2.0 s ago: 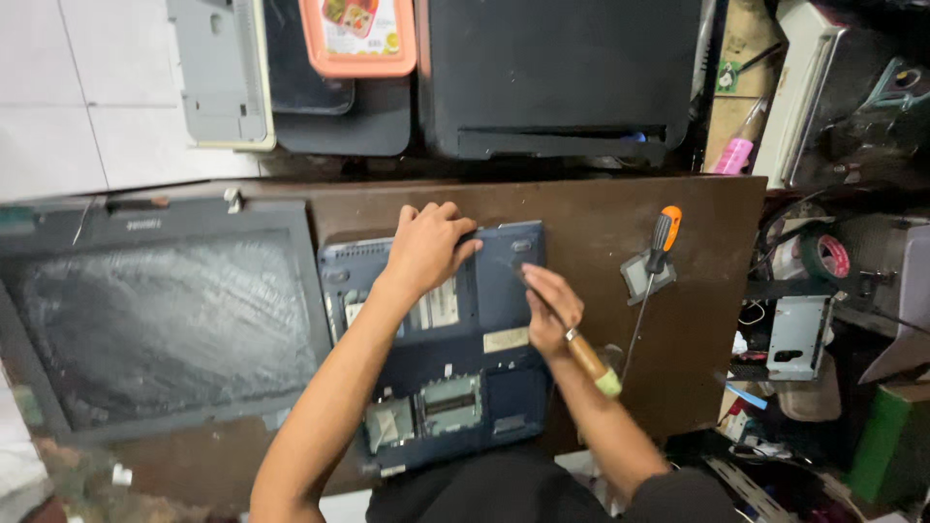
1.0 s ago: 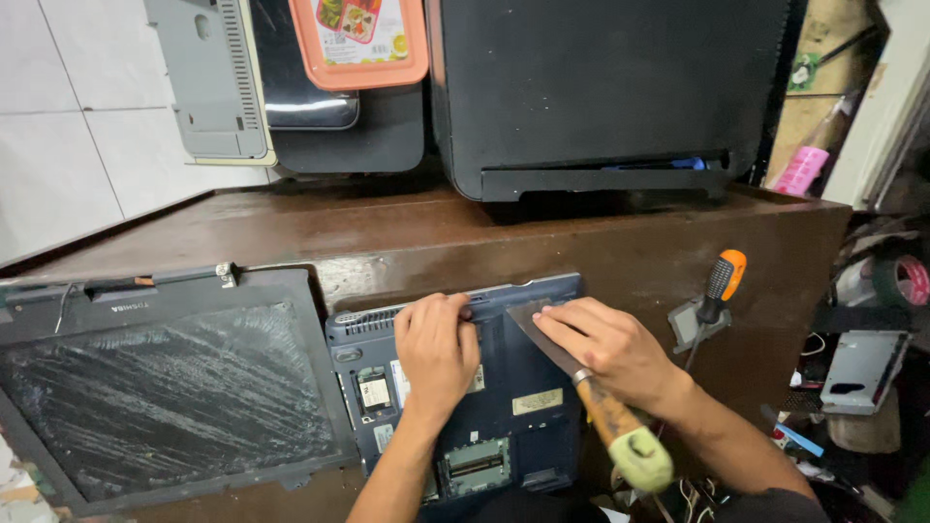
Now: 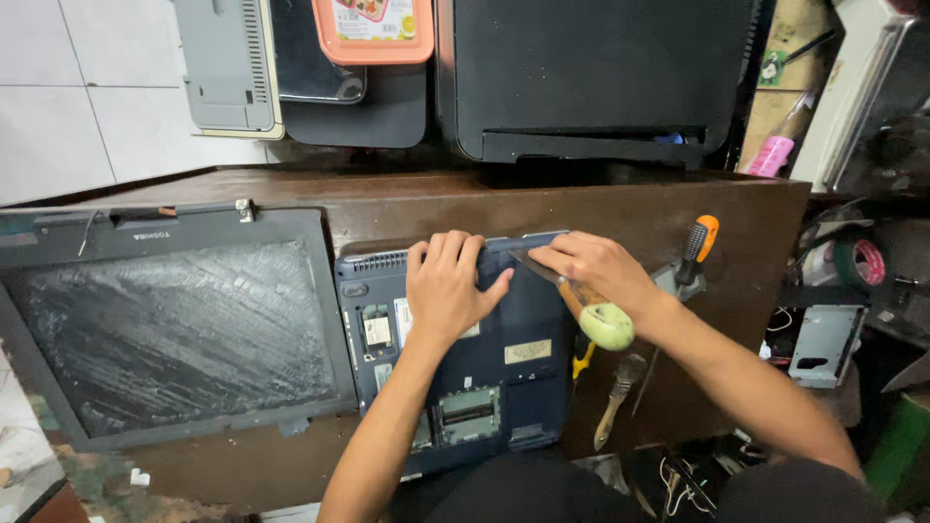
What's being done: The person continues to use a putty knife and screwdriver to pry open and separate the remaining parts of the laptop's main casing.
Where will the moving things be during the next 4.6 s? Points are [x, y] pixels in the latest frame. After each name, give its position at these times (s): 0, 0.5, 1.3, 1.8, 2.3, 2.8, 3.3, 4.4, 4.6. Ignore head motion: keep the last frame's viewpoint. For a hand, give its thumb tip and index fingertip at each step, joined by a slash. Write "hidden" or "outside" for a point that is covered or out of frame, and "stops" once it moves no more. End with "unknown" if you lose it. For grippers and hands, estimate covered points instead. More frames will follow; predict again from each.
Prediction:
putty knife with green-tipped wooden handle: [564, 285] [530, 326] [504, 241] [534, 206] [582, 142] [655, 172] [630, 225] [618, 235] [617, 235]
dark blue laptop base: [455, 353] [458, 367] [459, 378] [457, 370] [454, 371] [457, 363] [460, 361] [483, 317] [484, 319]
dark plastic hinge cover strip: hidden hidden hidden hidden [524, 218] [524, 218] [524, 218] [538, 234] [536, 232]
left hand: [506, 270]/[480, 246] [508, 274]/[479, 249] [504, 282]/[476, 256] [508, 280]/[477, 254] [508, 278]/[485, 227] [494, 227]/[495, 225] [497, 236]/[502, 226] [509, 234]/[517, 219] [508, 234]/[517, 210]
right hand: [546, 276]/[537, 265] [538, 285]/[520, 265] [522, 250]/[531, 249] [528, 238]/[557, 243] [540, 192]/[530, 201] [577, 193]/[568, 205] [622, 262]/[627, 228] [605, 238]/[621, 237] [604, 239]/[624, 235]

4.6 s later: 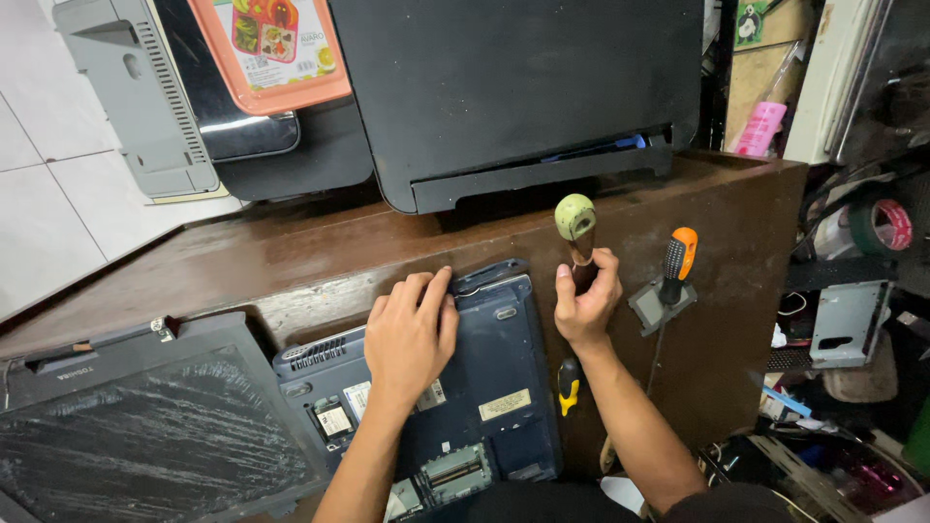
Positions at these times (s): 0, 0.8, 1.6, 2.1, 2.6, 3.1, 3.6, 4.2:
putty knife with green-tipped wooden handle: [581, 259] [593, 248] [621, 326] [619, 341] stops
dark blue laptop base: [429, 404] [437, 438] [441, 440] [453, 461] [458, 484] [468, 497] [465, 488] [454, 482]
dark plastic hinge cover strip: [487, 276] [494, 276] [500, 274] [516, 281] stops
yellow and black screwdriver: [568, 392] [568, 392] [568, 392] [568, 392] [568, 392] [568, 392] [564, 399] [626, 382]
left hand: [445, 299]/[451, 270] [464, 305]/[459, 288] [525, 340]/[485, 298] [555, 369]/[524, 338] [558, 401]/[539, 364] [553, 393]/[548, 372] [534, 387]/[543, 372] [567, 387]/[548, 366]
right hand: [566, 268]/[588, 260] [575, 255]/[600, 238] [585, 343]/[619, 299] [589, 386]/[602, 349] [646, 312]/[685, 277] [649, 307]/[684, 279] [567, 407]/[580, 371] [646, 419]/[661, 395]

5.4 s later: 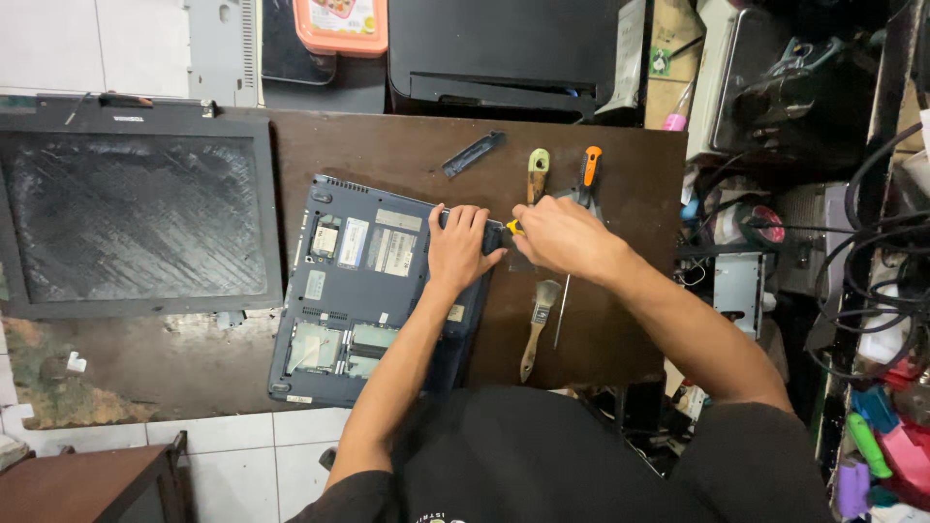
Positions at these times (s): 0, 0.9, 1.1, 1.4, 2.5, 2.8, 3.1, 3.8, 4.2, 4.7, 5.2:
dark blue laptop base: [382, 299] [377, 299] [377, 299] [378, 297] [413, 282] [406, 295] [406, 310] [410, 316] [410, 315] [419, 309] [426, 310]
left hand: [496, 254]/[485, 214] [497, 252]/[486, 217] [498, 253]/[487, 217] [500, 254]/[494, 218] [514, 232]/[514, 223] [522, 235]/[503, 218] [519, 244]/[526, 230] [518, 247]/[533, 227] [516, 238]/[516, 219] [517, 240]/[511, 212] [522, 243]/[513, 224]
right hand: [518, 240]/[533, 229] [512, 236]/[523, 237] [523, 240]/[520, 234] [512, 239]/[515, 236] [512, 226]/[496, 225] [511, 236]/[532, 223] [541, 239]/[528, 236] [542, 244]/[530, 245] [519, 233]/[537, 225] [505, 227]/[518, 199] [506, 243]/[522, 212]

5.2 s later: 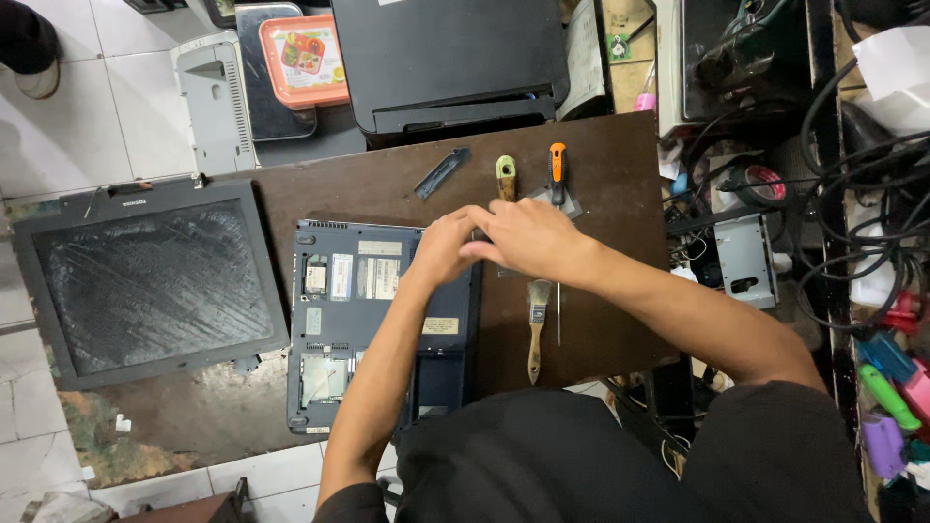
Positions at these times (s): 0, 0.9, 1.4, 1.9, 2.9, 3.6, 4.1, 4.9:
yellow and black screwdriver: hidden hidden [483, 249] [485, 248] [511, 242] [531, 240] [511, 239] [509, 229]
left hand: [494, 250]/[483, 233] [482, 255]/[491, 234] [489, 252]/[481, 236] [493, 252]/[487, 233] [464, 248]/[471, 237] [472, 221]/[475, 222] [465, 241]/[470, 242] [468, 237]/[471, 235]
right hand: [469, 253]/[481, 221] [492, 265]/[481, 261] [485, 260]/[466, 231] [499, 258]/[457, 218] [501, 237]/[494, 206] [530, 238]/[528, 210] [511, 242]/[507, 226] [508, 234]/[508, 223]

